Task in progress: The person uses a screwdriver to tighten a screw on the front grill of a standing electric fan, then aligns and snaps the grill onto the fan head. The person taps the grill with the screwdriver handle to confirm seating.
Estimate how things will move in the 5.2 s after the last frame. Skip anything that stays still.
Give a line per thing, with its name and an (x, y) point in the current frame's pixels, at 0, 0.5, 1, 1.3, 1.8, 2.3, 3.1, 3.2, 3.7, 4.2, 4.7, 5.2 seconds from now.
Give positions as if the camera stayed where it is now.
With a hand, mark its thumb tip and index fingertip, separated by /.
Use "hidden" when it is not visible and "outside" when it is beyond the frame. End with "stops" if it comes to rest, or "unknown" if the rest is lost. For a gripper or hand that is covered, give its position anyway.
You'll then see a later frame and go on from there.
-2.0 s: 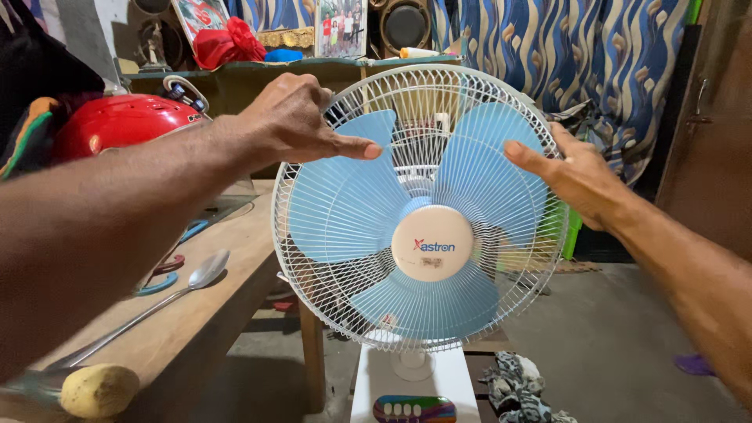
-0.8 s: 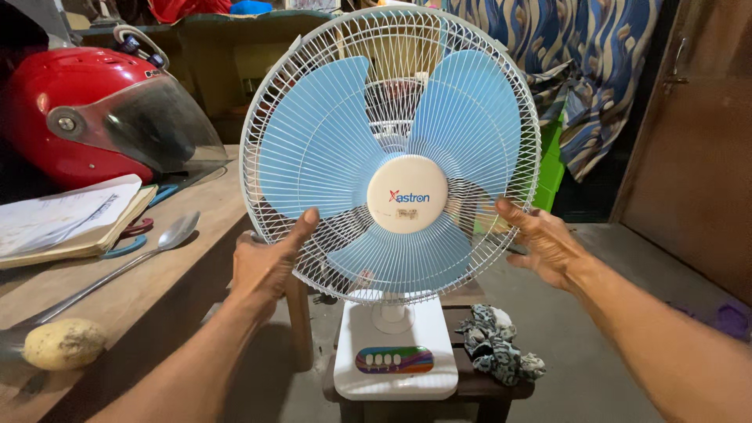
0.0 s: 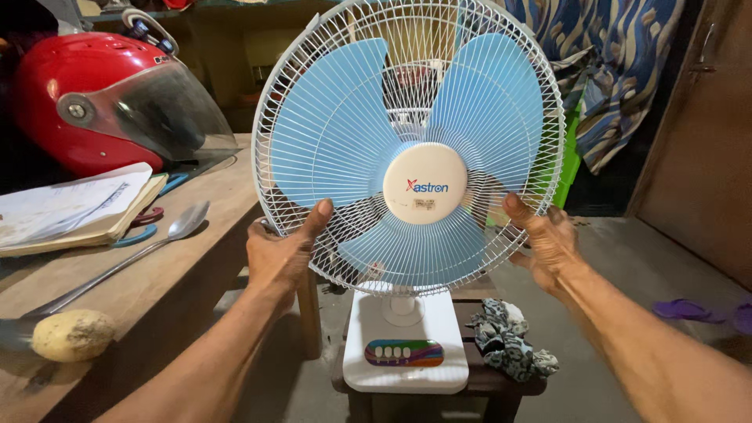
screwdriver with green and yellow handle: (26, 334) (26, 334) (26, 334) (26, 334) (26, 334) (26, 334) (49, 306) (83, 289) (560, 184) (612, 254) (585, 257) (627, 254)
left hand: (330, 208)/(279, 223) (346, 234)/(323, 231) (343, 242)/(317, 241) (344, 237)/(313, 228) (331, 237)/(305, 225) (320, 252)/(294, 226) (319, 240)/(294, 230) (270, 247)/(275, 229) (352, 247)/(328, 251) (363, 256)/(334, 239) (365, 255)/(340, 244) (362, 256)/(336, 247)
right hand: (510, 204)/(525, 193) (514, 203)/(533, 196) (514, 204)/(528, 196) (516, 204)/(529, 206) (388, 222)/(425, 171) outside/(5, 278) (92, 313)/(103, 277) (130, 287)/(136, 265) (609, 230)/(568, 226) (596, 280)/(596, 291) (594, 285)/(602, 299) (624, 266)/(625, 274)

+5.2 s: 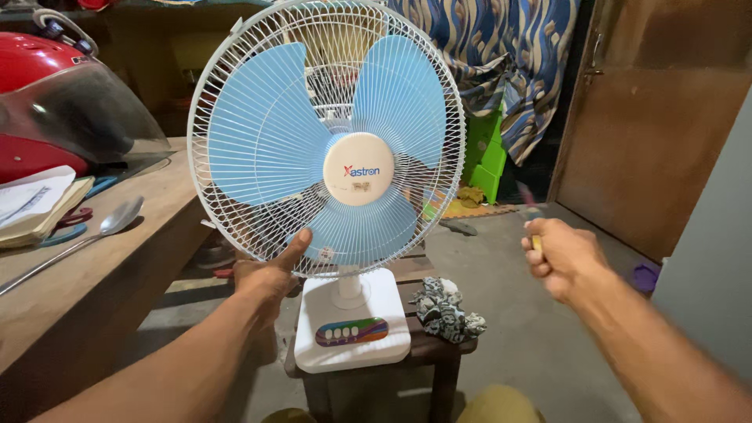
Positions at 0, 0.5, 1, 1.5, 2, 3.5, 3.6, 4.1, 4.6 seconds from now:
white electric fan with wire grill and blue blades: (357, 169) (356, 169) (362, 168) (356, 166) (361, 162) (367, 160) (373, 164) (374, 161) (368, 153)
screwdriver with green and yellow handle: (532, 219) (490, 223) (480, 235) (455, 291) (405, 320) (244, 279) (259, 269) (266, 271) (248, 251)
left hand: (306, 237)/(282, 233) (309, 238)/(287, 238) (309, 241)/(293, 241) (264, 216)/(221, 231) (261, 236)/(245, 236) (282, 237)/(259, 244) (289, 250)/(261, 262) (296, 247)/(262, 258) (286, 241)/(245, 241)
right hand: (530, 228)/(531, 235) (495, 242)/(501, 251) (491, 249)/(499, 263) (465, 303)/(473, 316) (437, 345)/(440, 337) (260, 288)/(269, 319) (257, 299)/(268, 328) (256, 297)/(262, 337) (273, 280)/(280, 305)

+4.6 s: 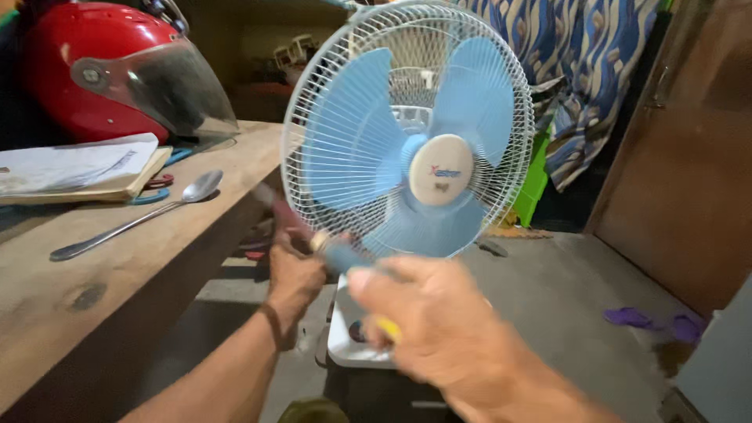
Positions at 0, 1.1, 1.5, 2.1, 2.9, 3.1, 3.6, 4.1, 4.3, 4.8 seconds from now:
white electric fan with wire grill and blue blades: (438, 170) (443, 169) (446, 170) (446, 174) (444, 181) (444, 181) (446, 185) (447, 183) (445, 181) (436, 183)
screwdriver with green and yellow handle: (331, 249) (528, 33) (430, 6) (422, 10) (566, 353) (541, 367) (491, 394) (448, 418) (472, 400) (477, 365)
left hand: (348, 243)/(306, 237) (392, 118)/(337, 41) (397, 121)/(339, 42) (396, 124)/(336, 44) (343, 164)/(280, 164) (335, 178)/(295, 197) (326, 190)/(299, 223) (328, 189)/(304, 224) (326, 189)/(301, 225) (308, 190)/(264, 219)
right hand: (366, 283)/(362, 307) (551, 47)/(548, 50) (463, 19)/outside (456, 30)/(462, 11) (553, 380)/(556, 397) unknown

